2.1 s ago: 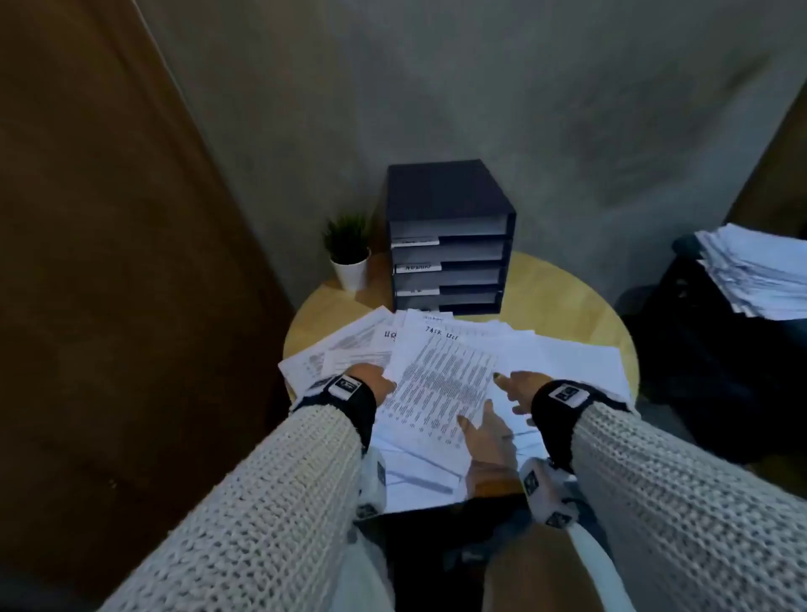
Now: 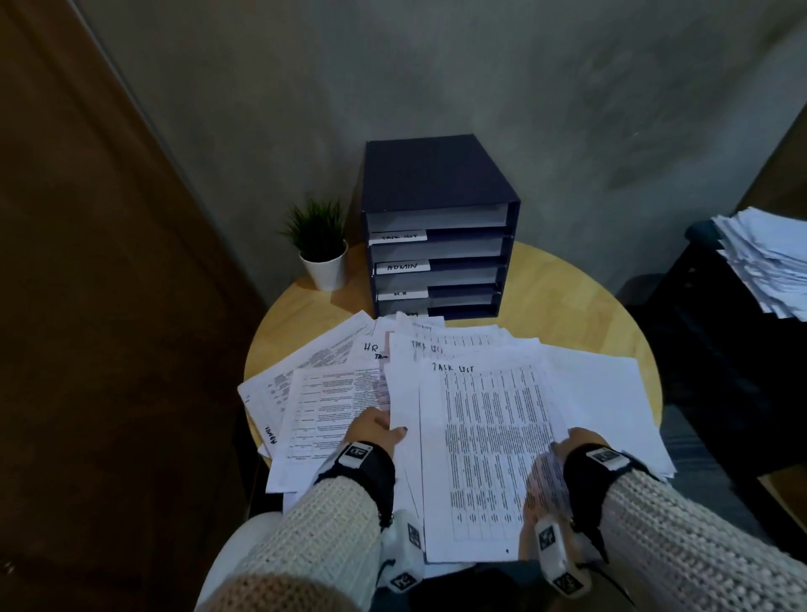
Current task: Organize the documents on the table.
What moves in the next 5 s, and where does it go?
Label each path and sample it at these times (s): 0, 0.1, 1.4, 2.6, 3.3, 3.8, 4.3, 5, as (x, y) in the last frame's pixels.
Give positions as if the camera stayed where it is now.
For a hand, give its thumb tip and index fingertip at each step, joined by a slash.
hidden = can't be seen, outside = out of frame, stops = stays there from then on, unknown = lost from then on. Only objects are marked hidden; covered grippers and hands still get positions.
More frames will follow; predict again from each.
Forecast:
stack of task list sheets: hidden (490, 449) (457, 388) (330, 378) (311, 349) (325, 321) (453, 393) (487, 435)
task list sheet: (406, 391) (405, 393) (369, 342) hidden hidden hidden hidden hidden
task list sheet: hidden hidden hidden hidden (472, 365) (450, 360) hidden hidden
left hand: (401, 427)/(387, 428) (392, 423)/(380, 426) (341, 385)/(346, 368) (264, 390)/(266, 375) (240, 372)/(244, 352) (286, 334)/(279, 308) (371, 354)/(367, 348) (393, 410)/(391, 408)

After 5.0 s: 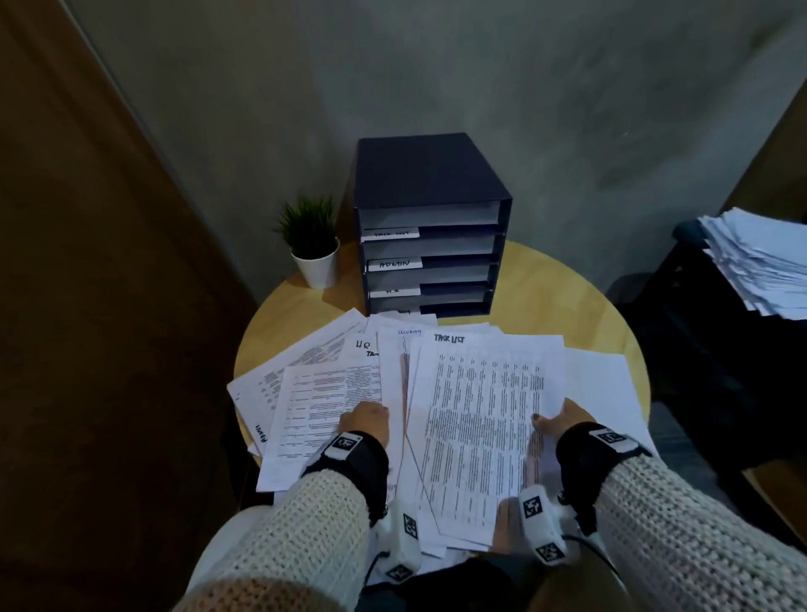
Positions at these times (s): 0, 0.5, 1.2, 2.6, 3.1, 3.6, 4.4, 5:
stack of task list sheets: (479, 432) (480, 444) (457, 445) (481, 438) (481, 440) (478, 444) (466, 445) (485, 416)
printed sheet with red heading: (318, 414) (323, 416) (321, 379) (295, 333) (378, 408) stops
task list sheet: hidden hidden hidden (364, 439) (363, 439) (363, 440) (337, 421) (371, 334)
left hand: (386, 408)/(383, 406) (360, 438)/(387, 416) (258, 382)/(258, 372) (252, 381)/(245, 385) (366, 433)/(356, 418) (322, 419)/(308, 411) (273, 383)/(276, 366) (277, 321)/(282, 308)
right hand: (534, 412)/(562, 400) (536, 423)/(562, 414) (521, 427)/(544, 421) (549, 412)/(571, 417) (549, 427)/(566, 437) (545, 416)/(556, 432) (536, 418)/(551, 422) (516, 395)/(535, 381)

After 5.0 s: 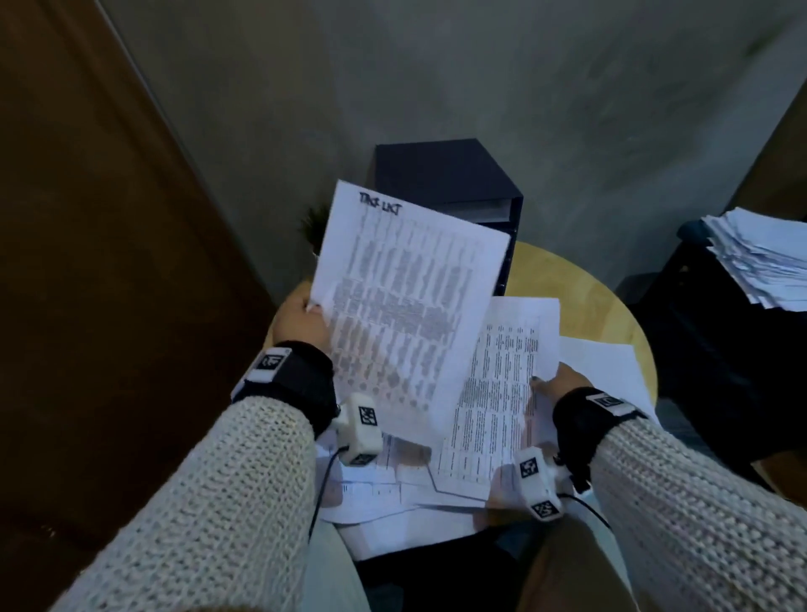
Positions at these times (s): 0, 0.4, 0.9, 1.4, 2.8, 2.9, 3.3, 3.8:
stack of task list sheets: (501, 397) (456, 344) (455, 330) (453, 338) (476, 417) (477, 415) (483, 408) (474, 415)
task list sheet: (397, 315) (447, 340) hidden hidden hidden hidden hidden hidden
left hand: (312, 305)/(315, 294) (371, 338)/(364, 332) (383, 345)/(383, 323) (394, 347)/(382, 326) (361, 406)/(364, 391) (362, 402)/(378, 383) (368, 399)/(383, 399) (381, 400)/(373, 394)
right hand: (529, 376)/(547, 365) (524, 336)/(518, 331) (509, 340)/(515, 316) (505, 347)/(508, 327) (534, 408)/(546, 412) (535, 408)/(546, 412) (541, 402)/(558, 404) (527, 407)/(542, 410)

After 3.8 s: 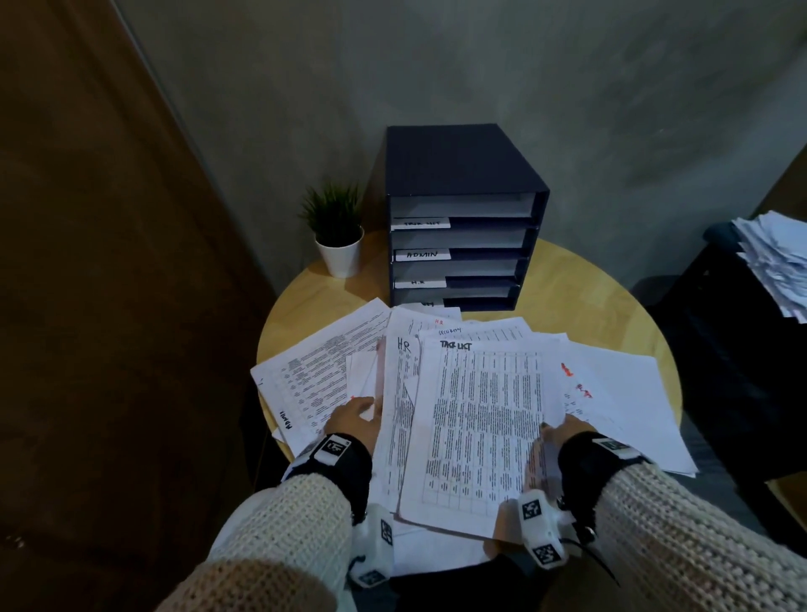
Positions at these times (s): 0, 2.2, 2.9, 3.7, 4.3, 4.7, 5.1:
stack of task list sheets: (483, 427) (489, 423) (500, 391) (541, 389) (508, 409) (487, 425) (481, 429)
printed sheet with blue IT mark: hidden (380, 359) (446, 346) (443, 416) (358, 401) (400, 398) (405, 406)
left hand: (384, 408)/(375, 400) (350, 366)/(371, 357) (457, 290)/(456, 297) (381, 373)/(361, 370) (297, 389)/(291, 381) (373, 398)/(375, 391) (387, 381)/(392, 406)
right hand: (542, 423)/(557, 424) (552, 429)/(564, 425) (537, 390)/(543, 382) (540, 406)/(544, 407) (560, 415)/(573, 410) (550, 410)/(562, 413) (533, 426)/(546, 432)

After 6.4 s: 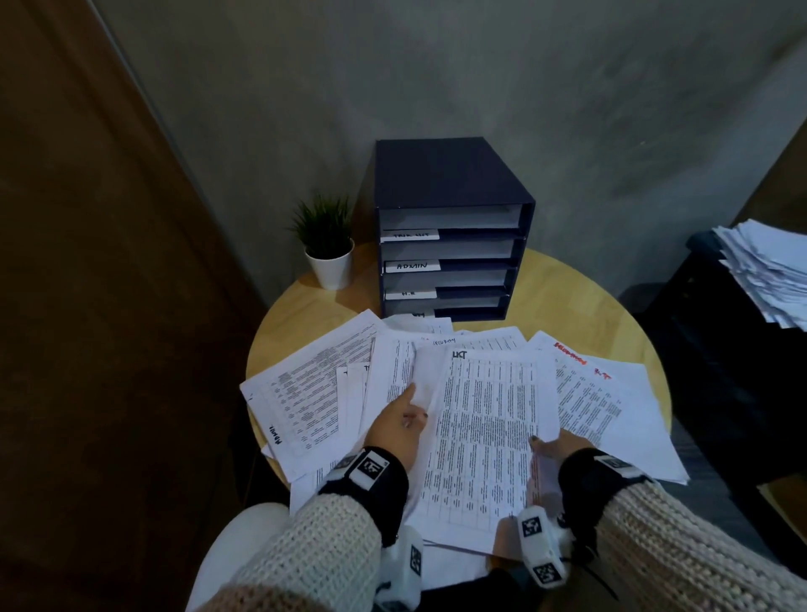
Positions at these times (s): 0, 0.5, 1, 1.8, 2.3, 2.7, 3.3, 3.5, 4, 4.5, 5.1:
left hand: (418, 417)/(415, 389) (402, 411)/(392, 406) (412, 417)/(419, 394) (419, 401)/(419, 396) (406, 426)/(373, 417) (356, 465)/(349, 453) (394, 421)/(390, 407) (402, 435)/(405, 408) (410, 425)/(396, 407) (418, 397)/(407, 386) (391, 421)/(392, 434)

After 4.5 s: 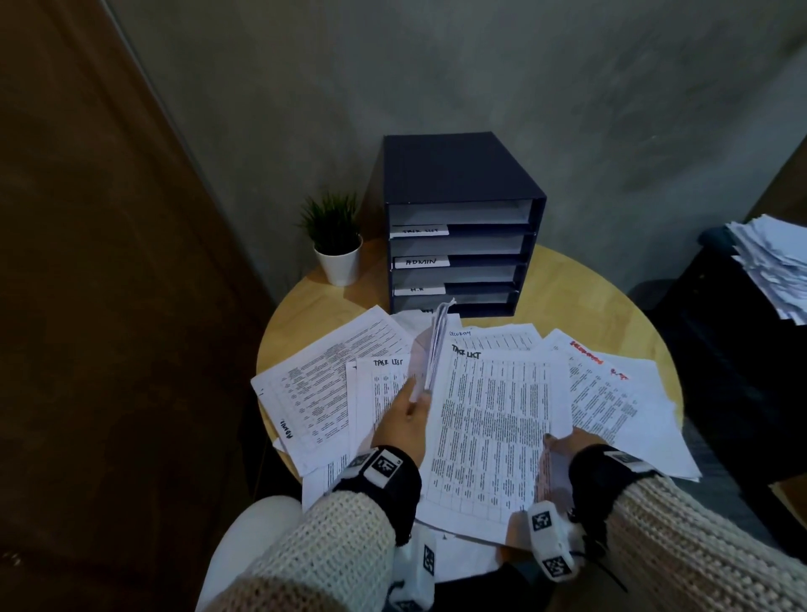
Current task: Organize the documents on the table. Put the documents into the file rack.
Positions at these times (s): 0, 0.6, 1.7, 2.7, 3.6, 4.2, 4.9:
stack of task list sheets: (494, 435) (488, 436) (488, 436) (513, 407) (479, 345) (474, 360) (462, 318)
task list sheets: (376, 397) (377, 390) (377, 370) (417, 281) (503, 359) hidden hidden
left hand: (428, 393)/(417, 381) (401, 416)/(401, 429) (376, 396)/(378, 407) (307, 232)/(304, 195) (385, 318)/(394, 306) (415, 339)/(402, 322) (402, 298)/(390, 293)
right hand: (543, 436)/(559, 438) (544, 433)/(560, 439) (542, 434)/(554, 435) (568, 405)/(582, 394) (548, 358)/(549, 331) (528, 367)/(532, 347) (534, 382)/(532, 370)

